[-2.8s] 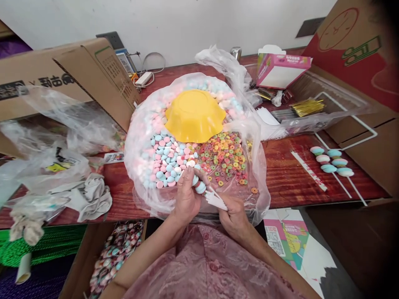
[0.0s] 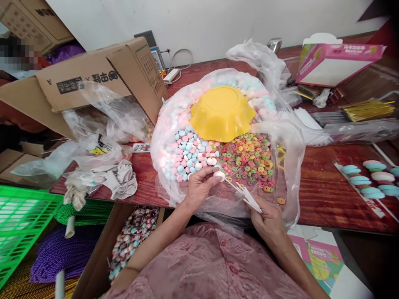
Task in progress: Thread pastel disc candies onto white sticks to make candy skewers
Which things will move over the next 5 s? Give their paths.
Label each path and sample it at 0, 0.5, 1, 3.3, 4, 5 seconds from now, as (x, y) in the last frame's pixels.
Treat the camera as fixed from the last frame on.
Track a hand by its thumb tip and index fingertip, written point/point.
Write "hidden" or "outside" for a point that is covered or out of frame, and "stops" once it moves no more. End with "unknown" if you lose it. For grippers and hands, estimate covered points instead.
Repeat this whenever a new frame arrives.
bundle of white sticks: (251, 200) (254, 203) (254, 206) hidden (257, 209) (267, 200)
skewer with pink, white and blue candies: (234, 187) (232, 185) (232, 187) hidden (243, 192) (245, 193)
left hand: (222, 178)/(219, 171) (220, 176)/(215, 167) (221, 178)/(213, 166) (238, 176)/(243, 178) (236, 184)/(228, 178) (245, 196)/(250, 191)

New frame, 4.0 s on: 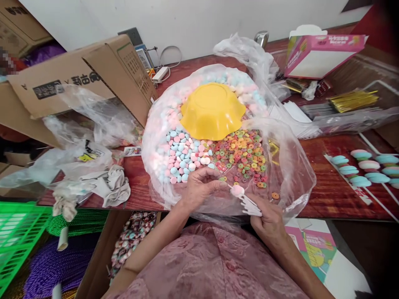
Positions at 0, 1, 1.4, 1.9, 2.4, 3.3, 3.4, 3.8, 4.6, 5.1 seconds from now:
bundle of white sticks: (251, 207) (260, 198) (268, 190) (263, 192) (260, 193) (260, 194) (261, 196) (261, 197) (253, 208) (249, 210)
skewer with pink, white and blue candies: (237, 190) (239, 191) (245, 186) (241, 186) (240, 187) (240, 188) (240, 189) (240, 190) (236, 195) (233, 195)
white disc candy: hidden hidden hidden hidden (208, 190) (208, 190) (208, 190) (208, 190) (206, 188) (207, 179)
left hand: (228, 183)/(221, 177) (238, 195)/(243, 190) (199, 162)/(209, 160) (210, 167)/(213, 169) (200, 174)/(205, 175) (213, 179)/(214, 179) (212, 178)/(214, 180) (209, 192)/(208, 195) (212, 193)/(208, 184) (212, 185)/(205, 176)
right hand: (258, 211)/(242, 194) (241, 202)/(237, 196) (247, 195)/(245, 191) (246, 196)/(241, 191) (244, 197)/(239, 190) (245, 199)/(240, 192) (245, 199)/(240, 193) (245, 200)/(240, 194) (248, 208)/(238, 200) (252, 212)/(237, 201)

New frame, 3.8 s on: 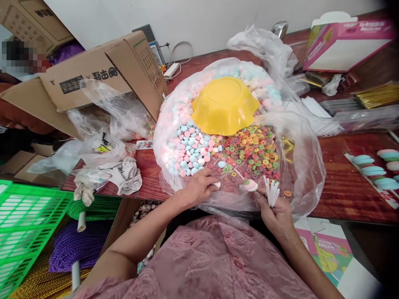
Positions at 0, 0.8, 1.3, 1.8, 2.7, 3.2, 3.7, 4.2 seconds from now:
bundle of white sticks: (272, 193) (263, 204) (259, 205) (251, 205) (248, 199) (321, 185) (267, 198) (281, 190)
skewer with pink, white and blue candies: (249, 185) (246, 190) (243, 190) (235, 189) (236, 187) (285, 172) (252, 181) (257, 177)
white disc candy: (216, 184) (216, 181) (218, 172) (218, 173) (235, 182) (284, 165) (247, 176) (253, 172)
left hand: (217, 186)/(216, 189) (222, 186)/(218, 178) (223, 177)/(216, 168) (220, 176)/(221, 173) (235, 186)/(243, 174) (258, 170)/(260, 169) (235, 165)/(238, 158) (229, 183)/(239, 187)
right hand: (255, 195)/(249, 190) (258, 204)/(247, 195) (262, 207)/(247, 195) (252, 206)/(239, 201) (243, 203)/(235, 202) (285, 185)/(278, 189) (268, 200)/(258, 190) (265, 192)/(260, 190)

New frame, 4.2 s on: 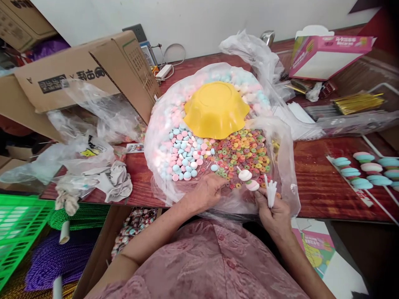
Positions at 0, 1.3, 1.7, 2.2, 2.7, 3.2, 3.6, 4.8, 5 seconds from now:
bundle of white sticks: (271, 193) (268, 201) (249, 208) (244, 206) (244, 209) (243, 208) (240, 206) (273, 198) (270, 198)
skewer with pink, white and blue candies: (249, 180) (247, 185) (233, 189) (230, 186) (230, 191) (228, 191) (224, 189) (242, 187) (240, 188)
white disc candy: (245, 175) (243, 181) (227, 185) (224, 181) (223, 186) (223, 187) (220, 184) (239, 184) (238, 185)
left hand: (222, 187)/(231, 190) (219, 190)/(225, 186) (218, 185)/(211, 172) (219, 184)/(218, 177) (215, 182)/(215, 176) (215, 184)/(217, 182) (216, 185)/(217, 178) (193, 170)/(195, 169) (192, 169)/(192, 169)
right hand: (256, 195)/(251, 193) (258, 203)/(249, 195) (256, 208)/(240, 194) (252, 209)/(236, 192) (253, 211)/(237, 196) (253, 213)/(237, 199) (244, 210)/(231, 201) (246, 200)/(242, 201) (245, 201)/(241, 198)

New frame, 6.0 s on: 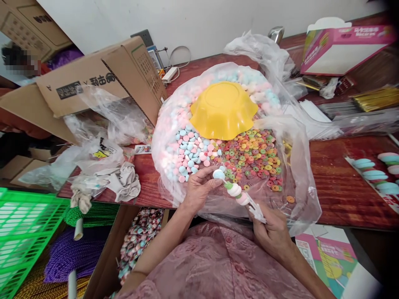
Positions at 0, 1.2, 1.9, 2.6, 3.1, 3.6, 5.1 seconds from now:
bundle of white sticks: (257, 213) (254, 211) (250, 209) (266, 202) (274, 198) (306, 196) (261, 195)
skewer with pink, white and blue candies: (237, 194) (233, 189) (233, 187) (358, 172) stops
white disc candy: (234, 190) (232, 189) (234, 187) (359, 173) stops
blue disc candy: (219, 175) (223, 177) (225, 173) (348, 162) stops
blue and pink disc candy: hidden hidden hidden hidden hidden (208, 187) (218, 174)
white stick: hidden hidden hidden hidden (262, 190) (265, 180) (237, 192)
left hand: (223, 181)/(219, 168) (224, 182)/(229, 174) (231, 181)/(237, 174) (178, 174)/(179, 170) (194, 181)/(198, 176) (206, 188)/(210, 188) (223, 180)/(220, 172)

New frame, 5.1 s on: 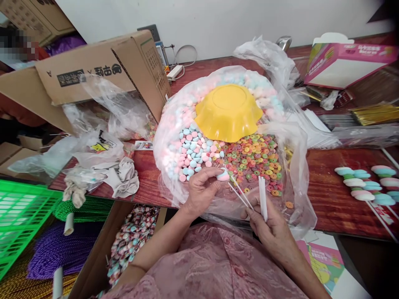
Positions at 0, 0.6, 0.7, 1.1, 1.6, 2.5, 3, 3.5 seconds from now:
bundle of white sticks: (263, 199) (257, 204) (261, 201) (286, 197) (294, 196) (307, 193) (281, 207) (265, 204)
blue and pink disc candy: (223, 175) (223, 177) (223, 177) (254, 189) (261, 188) (274, 184) (253, 195) (245, 195)
white stick: (239, 194) (231, 194) (233, 195) (251, 185) (259, 183) (272, 180) (248, 190) (244, 191)
left hand: (227, 181)/(224, 173) (225, 182)/(225, 171) (226, 183)/(226, 170) (242, 199)/(251, 186) (238, 182)/(238, 184) (237, 182)/(239, 182) (241, 182)/(235, 171) (234, 185)/(234, 171)
right hand: (247, 209)/(245, 208) (240, 208)/(235, 214) (240, 208)/(235, 214) (256, 201)/(253, 203) unknown

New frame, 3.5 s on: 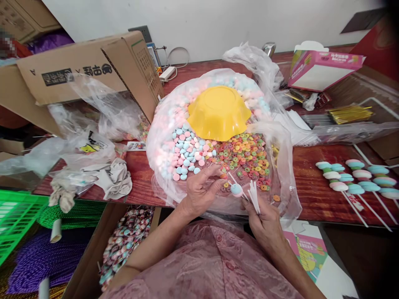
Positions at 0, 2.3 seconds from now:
bundle of white sticks: (254, 198) (285, 197)
blue and pink disc candy: (236, 190) (259, 187)
white stick: (235, 187) (255, 182)
left hand: (225, 181)/(225, 167) (177, 178)/(177, 178)
right hand: (246, 203)/(237, 193) (262, 197)/(260, 194)

